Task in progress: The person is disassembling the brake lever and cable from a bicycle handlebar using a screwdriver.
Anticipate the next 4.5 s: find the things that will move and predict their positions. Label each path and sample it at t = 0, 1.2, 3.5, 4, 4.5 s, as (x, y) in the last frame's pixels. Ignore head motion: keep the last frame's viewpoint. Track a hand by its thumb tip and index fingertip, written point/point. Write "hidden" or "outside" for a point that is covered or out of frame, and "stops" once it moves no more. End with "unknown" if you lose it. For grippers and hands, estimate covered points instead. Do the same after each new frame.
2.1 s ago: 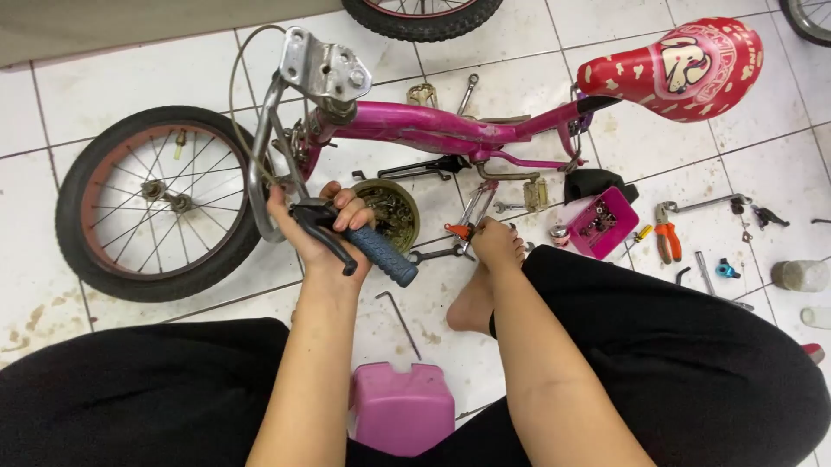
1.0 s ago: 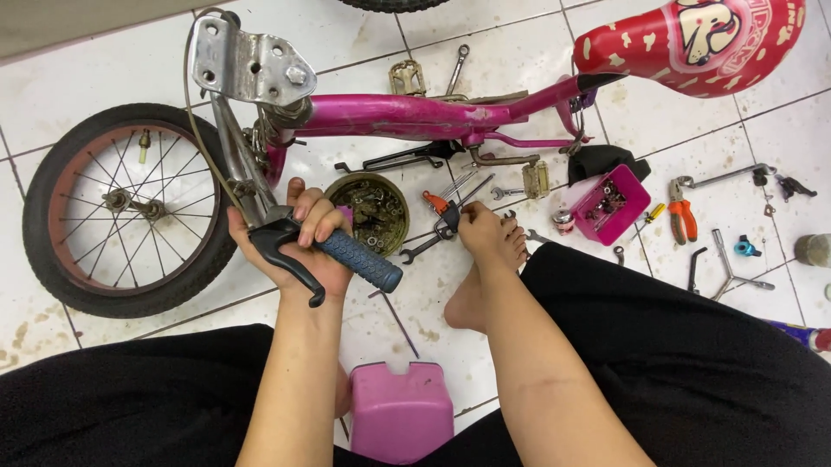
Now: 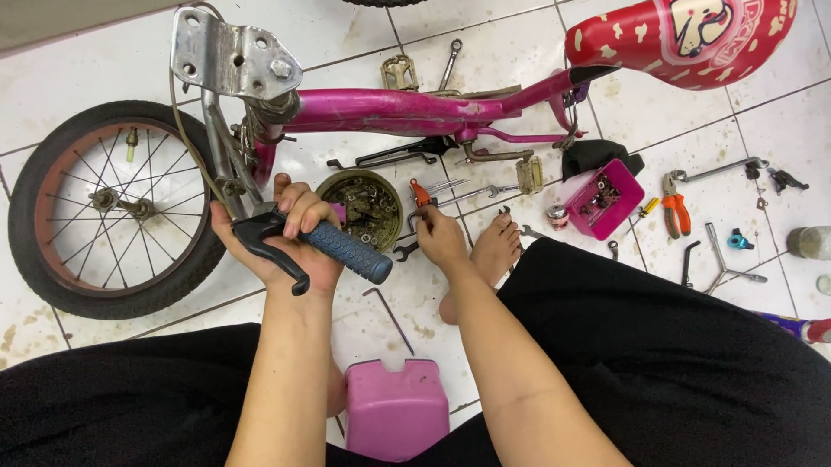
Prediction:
silver handlebar with blue grips: (221, 149) (235, 158) hidden (285, 194) (282, 187)
black brake lever with cable: (264, 239) (246, 241) hidden (271, 240) (263, 245)
right hand: (423, 224)/(417, 217) (536, 213)/(509, 205) (504, 305)/(524, 275) (485, 203)/(485, 174) (481, 202)/(474, 183)

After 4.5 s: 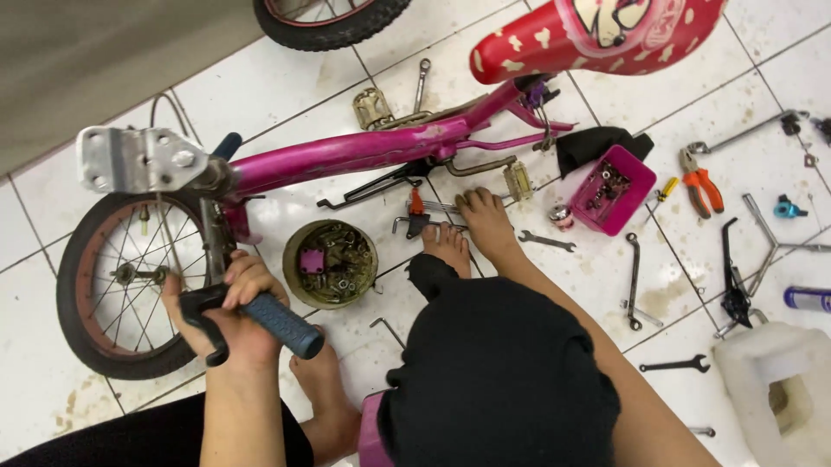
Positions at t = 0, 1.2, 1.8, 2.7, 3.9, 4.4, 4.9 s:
silver handlebar with blue grips: (214, 253) (108, 386) (133, 344) (198, 334) (33, 404) outside outside
black brake lever with cable: (201, 311) (199, 392) (211, 430) (258, 421) (200, 408) (79, 466) (121, 413)
stubby red-handled screwdriver: hidden (111, 371) (150, 373) (205, 369) (200, 335) (200, 304) (134, 347)
left hand: (176, 268)/(229, 258) (193, 382)/(203, 368) (224, 434)/(232, 384) (223, 427)/(286, 359) (174, 408)/(221, 383) outside/(109, 424) (152, 420)/(95, 429)
right hand: (469, 214)/(459, 196) (110, 410)/(95, 355) (136, 400)/(149, 377) (188, 387)/(204, 385) (195, 336)/(195, 326) (194, 307)/(196, 297) (131, 366)/(120, 329)

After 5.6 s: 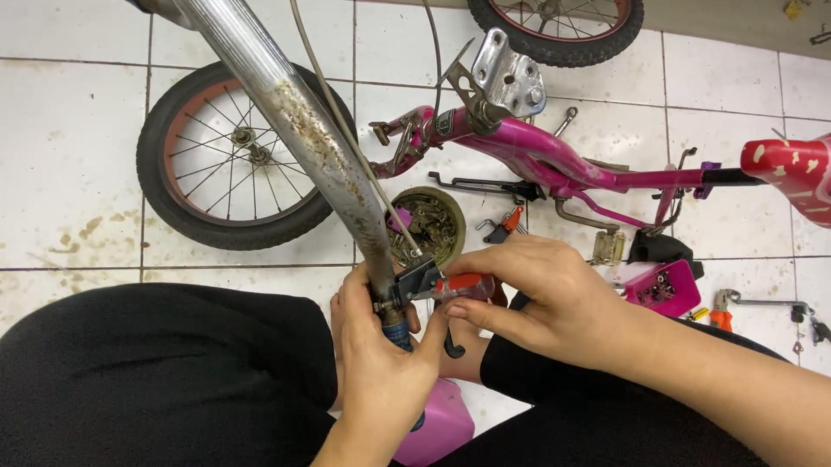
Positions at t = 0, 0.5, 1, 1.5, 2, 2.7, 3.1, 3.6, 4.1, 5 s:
silver handlebar with blue grips: (279, 97) (285, 98) (291, 100) (584, 93) (655, 98) (487, 56) (513, 54) (514, 55) (516, 79) (448, 94)
black brake lever with cable: (419, 280) (423, 282) (427, 282) (417, 303) (484, 338) (401, 320) (350, 304) (358, 301) (366, 309) (439, 321)
stubby red-handled screwdriver: (461, 287) (439, 304) (487, 231) (505, 227) (531, 221) (549, 221) (500, 330) (496, 337) (467, 337) (541, 280)
left hand: (445, 306)/(392, 265) (442, 309)/(396, 264) (445, 308)/(392, 263) (421, 319)/(408, 263) (484, 377)/(503, 316) (436, 345)/(414, 299) (418, 336)/(379, 299) (426, 329)/(384, 292) (430, 330)/(369, 286) (430, 375)/(473, 326)
right hand: (457, 313)/(448, 272) (453, 324)/(439, 303) (485, 251)/(508, 243) (455, 236)/(451, 269) (545, 232)/(531, 293) (541, 229)/(505, 215) (485, 358)/(465, 317) (474, 356)/(468, 336) (468, 355)/(460, 326) (489, 299)/(456, 215)

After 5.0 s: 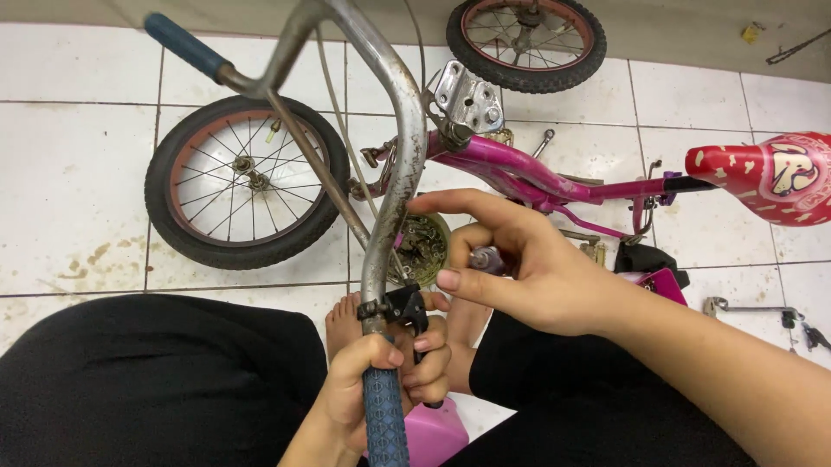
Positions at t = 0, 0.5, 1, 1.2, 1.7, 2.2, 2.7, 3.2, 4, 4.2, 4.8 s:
silver handlebar with blue grips: (405, 110) (476, 107) (287, 139) (226, 142) (206, 148) (250, 143) (257, 139) (261, 135) (280, 132) (311, 129) (322, 131)
black brake lever with cable: (409, 310) (447, 330) (461, 355) (426, 297) (414, 293) (417, 290) (419, 287) (421, 287) (420, 287) (427, 285) (428, 289)
stubby red-handled screwdriver: (486, 259) (478, 255) (442, 265) (455, 275) (444, 312) (437, 310) (440, 302) (440, 301) (432, 299) (438, 297) (439, 308)
left hand: (401, 359)/(440, 314) (429, 388)/(491, 341) (441, 327)/(448, 319) (409, 313)/(406, 325) (401, 311)/(399, 300) (408, 318)/(402, 280) (408, 318)/(396, 280) (410, 318)/(399, 283) (411, 315)/(401, 279) (413, 318)/(392, 278) (412, 324)/(391, 284)
right hand: (440, 277)/(412, 209) (419, 261)/(420, 247) (420, 301)/(405, 231) (477, 290)/(427, 261) (454, 333)/(430, 293) (446, 332)/(426, 292) (439, 321)/(426, 285) (440, 322)/(428, 283) (443, 284)/(424, 280) (445, 274)/(440, 275) (436, 317)/(437, 316)

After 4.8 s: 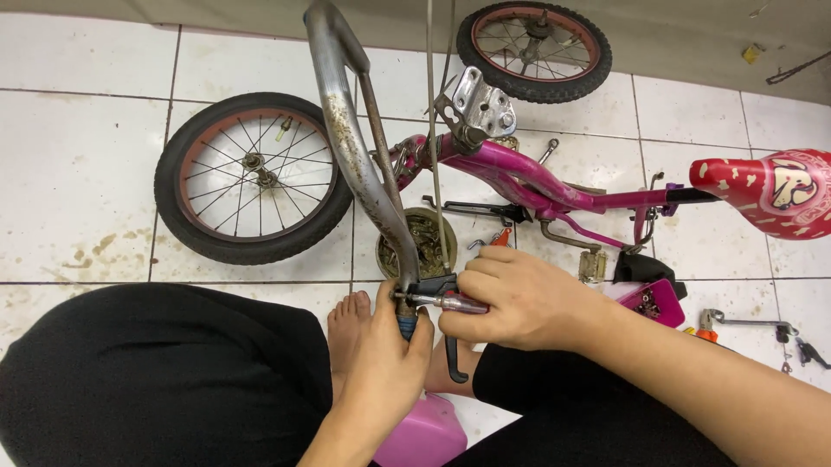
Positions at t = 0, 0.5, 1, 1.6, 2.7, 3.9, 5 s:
silver handlebar with blue grips: (344, 130) (362, 125) (345, 133) (316, 128) (331, 128) (332, 132) (373, 147)
stubby red-handled screwdriver: (452, 302) (455, 277) (443, 295) (446, 292) (430, 294) (437, 293) (451, 292)
left hand: (422, 319)/(402, 280) (423, 316)/(409, 286) (420, 313)/(401, 287) (418, 308)/(403, 277) (417, 311)/(400, 284) (419, 309)/(398, 276) (429, 311)/(421, 286)
right hand: (450, 311)/(449, 310) (453, 292)/(435, 271) (448, 297)/(429, 277) (441, 313)/(428, 273) (444, 307)/(432, 289) (448, 303)/(445, 293) (451, 304)/(436, 286)

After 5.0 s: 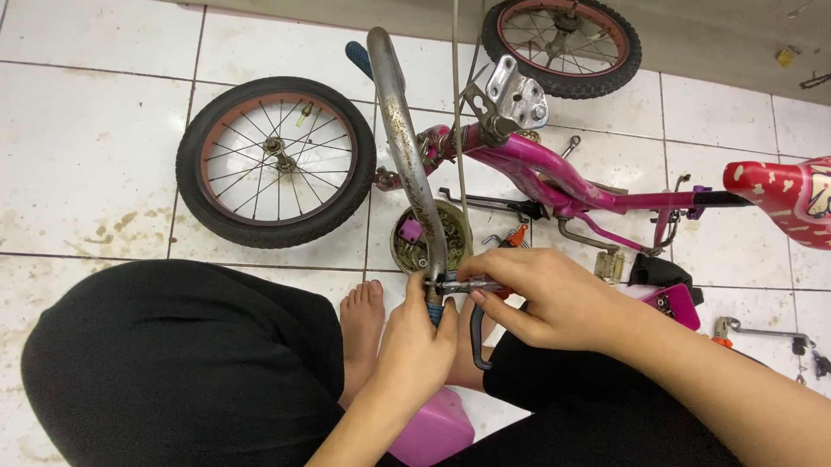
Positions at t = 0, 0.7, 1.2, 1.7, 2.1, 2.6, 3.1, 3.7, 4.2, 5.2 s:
silver handlebar with blue grips: (400, 136) (398, 132) (383, 130) (377, 134) (361, 140) (334, 141) (329, 150) stops
black brake lever with cable: (464, 283) (460, 283) (461, 283) (465, 279) (464, 283) (467, 280) (469, 285) (471, 286) (470, 280) (484, 270)
stubby red-handled screwdriver: (475, 285) (484, 292) (487, 285) (488, 278) (489, 278) (486, 289) (495, 293) (497, 293) (503, 280) (519, 265)
left hand: (449, 303)/(440, 278) (446, 303)/(440, 282) (448, 300)/(441, 281) (453, 299)/(448, 286) (454, 299)/(452, 290) (450, 295)/(445, 308) (450, 303)/(445, 313) (452, 302)/(449, 309) (452, 303)/(446, 312) (467, 302)/(451, 257)
right hand: (475, 297)/(460, 278) (485, 306)/(466, 286) (493, 300)/(469, 279) (498, 294)/(478, 274) (478, 291)/(477, 281) (482, 295)/(492, 285) (466, 304)/(464, 285) (466, 304)/(466, 287) (489, 290)/(484, 268) (489, 278)/(464, 275)

